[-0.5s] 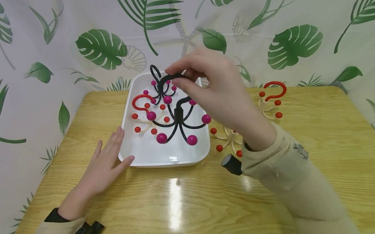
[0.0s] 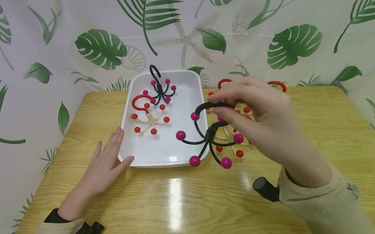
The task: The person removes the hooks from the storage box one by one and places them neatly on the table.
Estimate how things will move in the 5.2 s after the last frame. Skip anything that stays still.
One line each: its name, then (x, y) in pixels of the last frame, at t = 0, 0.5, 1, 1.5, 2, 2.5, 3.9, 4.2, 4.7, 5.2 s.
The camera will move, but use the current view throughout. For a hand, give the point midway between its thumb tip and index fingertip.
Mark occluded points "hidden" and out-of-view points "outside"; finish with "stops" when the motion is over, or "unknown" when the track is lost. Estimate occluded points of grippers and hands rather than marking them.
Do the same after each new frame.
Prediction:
black hook with pink balls: (211, 133) (246, 150) (277, 154) (286, 139) (279, 136) (277, 137) stops
right hand: (216, 109) (260, 128) (288, 127) (296, 117) (289, 117) (285, 118) (270, 106) (251, 102) (213, 98) (175, 94)

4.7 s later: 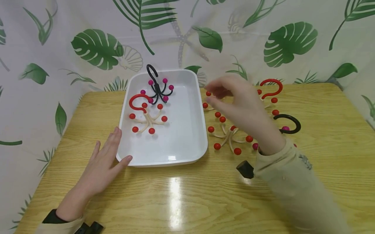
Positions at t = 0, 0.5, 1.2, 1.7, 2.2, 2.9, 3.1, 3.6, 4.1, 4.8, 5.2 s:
red and beige hook with red balls: (148, 116) (148, 116) (148, 116) (147, 117) (146, 116) (156, 106) (168, 109) (201, 113) (244, 96) (290, 74) (302, 84)
right hand: (210, 97) (172, 93) (148, 92) (146, 98) (146, 97) (161, 85) (172, 83) (209, 83) (262, 63) (312, 41) unknown

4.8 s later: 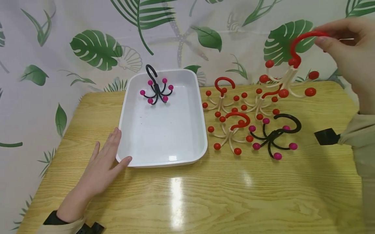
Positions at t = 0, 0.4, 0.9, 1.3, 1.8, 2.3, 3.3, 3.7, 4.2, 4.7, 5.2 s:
red and beige hook with red balls: (290, 73) (303, 83) (315, 93) (308, 98) (306, 103) stops

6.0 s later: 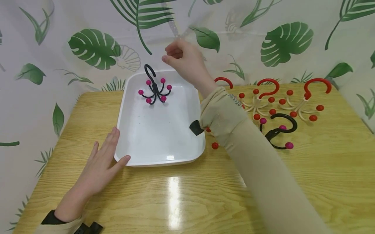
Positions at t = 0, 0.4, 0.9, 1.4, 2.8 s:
right hand: (173, 61) (165, 70) (162, 75) (159, 76) (155, 67)

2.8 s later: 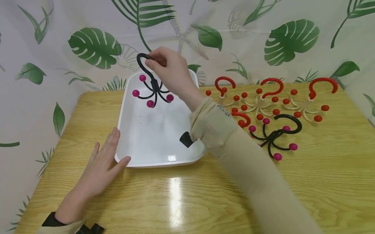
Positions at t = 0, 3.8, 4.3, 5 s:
black hook with pink balls: (155, 84) hidden hidden (329, 134)

